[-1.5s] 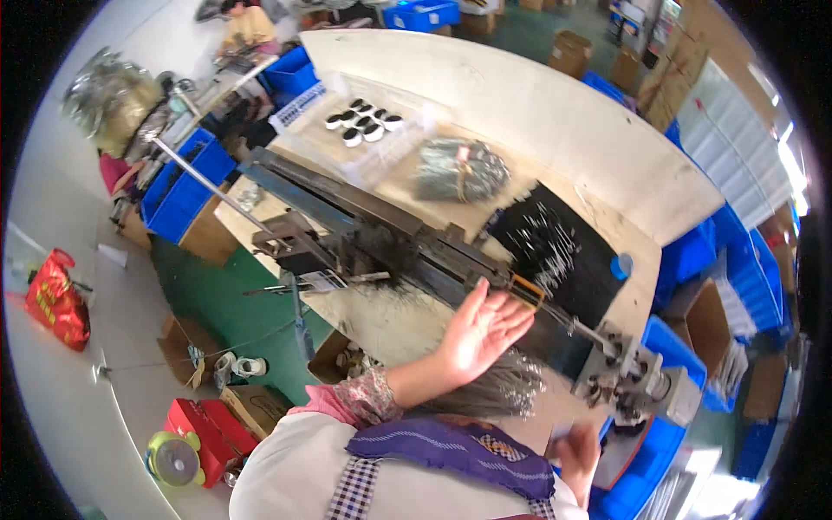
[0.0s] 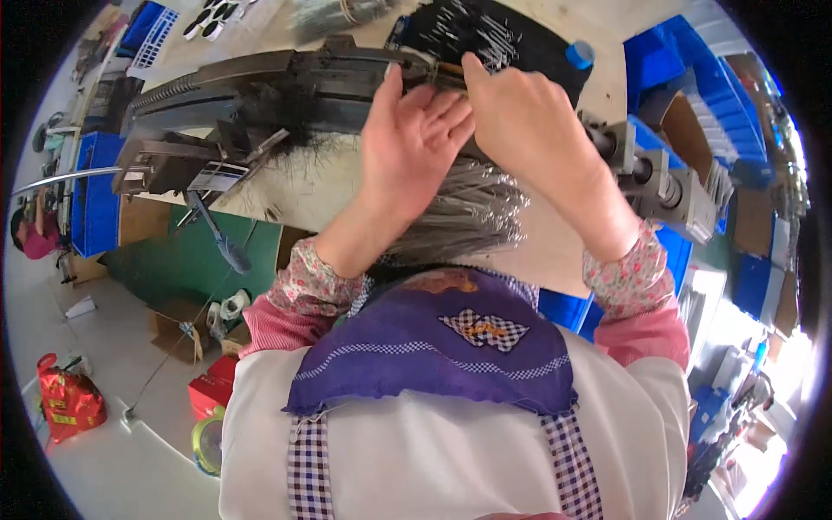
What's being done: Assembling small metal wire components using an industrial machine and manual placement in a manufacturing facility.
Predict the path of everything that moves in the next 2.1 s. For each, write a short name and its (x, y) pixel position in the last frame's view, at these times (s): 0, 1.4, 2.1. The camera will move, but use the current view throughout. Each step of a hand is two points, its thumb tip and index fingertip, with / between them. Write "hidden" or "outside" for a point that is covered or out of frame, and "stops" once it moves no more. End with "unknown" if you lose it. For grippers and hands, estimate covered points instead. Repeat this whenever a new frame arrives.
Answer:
left hand: (391, 74)/(438, 95) (294, 218)/(246, 193) (424, 227)/(444, 220)
right hand: (488, 106)/(476, 68) (615, 175)/(624, 170) (579, 191)/(565, 171)

